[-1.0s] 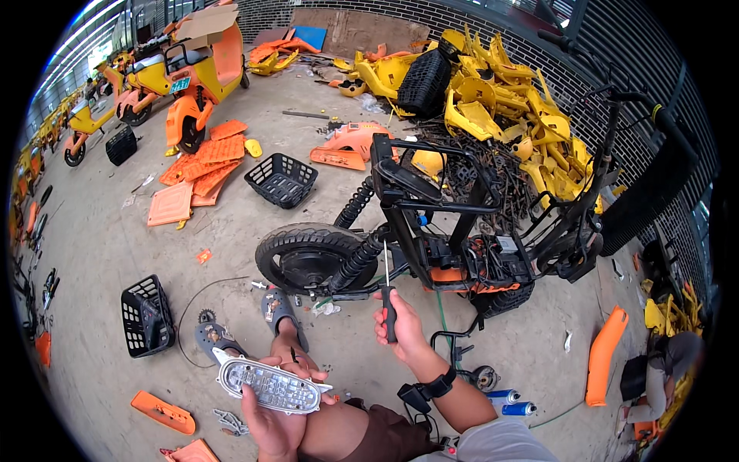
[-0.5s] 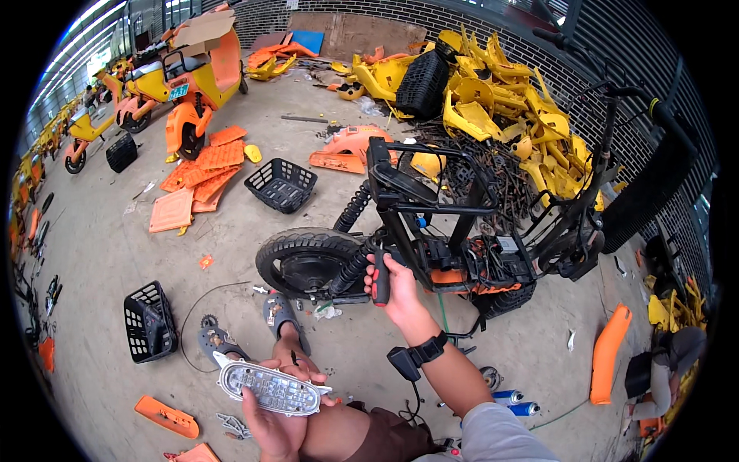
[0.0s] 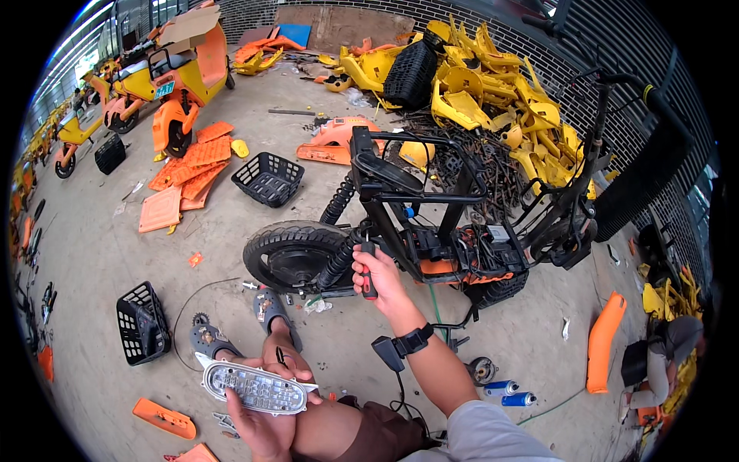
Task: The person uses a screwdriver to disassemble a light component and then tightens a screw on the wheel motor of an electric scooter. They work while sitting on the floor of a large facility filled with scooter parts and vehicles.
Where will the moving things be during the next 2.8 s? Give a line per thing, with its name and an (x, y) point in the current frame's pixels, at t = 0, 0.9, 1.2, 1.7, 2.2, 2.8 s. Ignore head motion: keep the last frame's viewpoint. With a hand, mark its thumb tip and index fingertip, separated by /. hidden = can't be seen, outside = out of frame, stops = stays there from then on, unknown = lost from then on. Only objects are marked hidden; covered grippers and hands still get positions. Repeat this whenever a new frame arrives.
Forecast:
red and black screwdriver: (368, 266) (367, 265) (367, 266) (368, 265) (367, 274) (368, 285)
right hand: (357, 253)/(355, 250) (355, 253)/(353, 248) (356, 252)/(353, 248) (357, 253)/(354, 248) (359, 264)/(353, 258) (363, 279)/(355, 273)

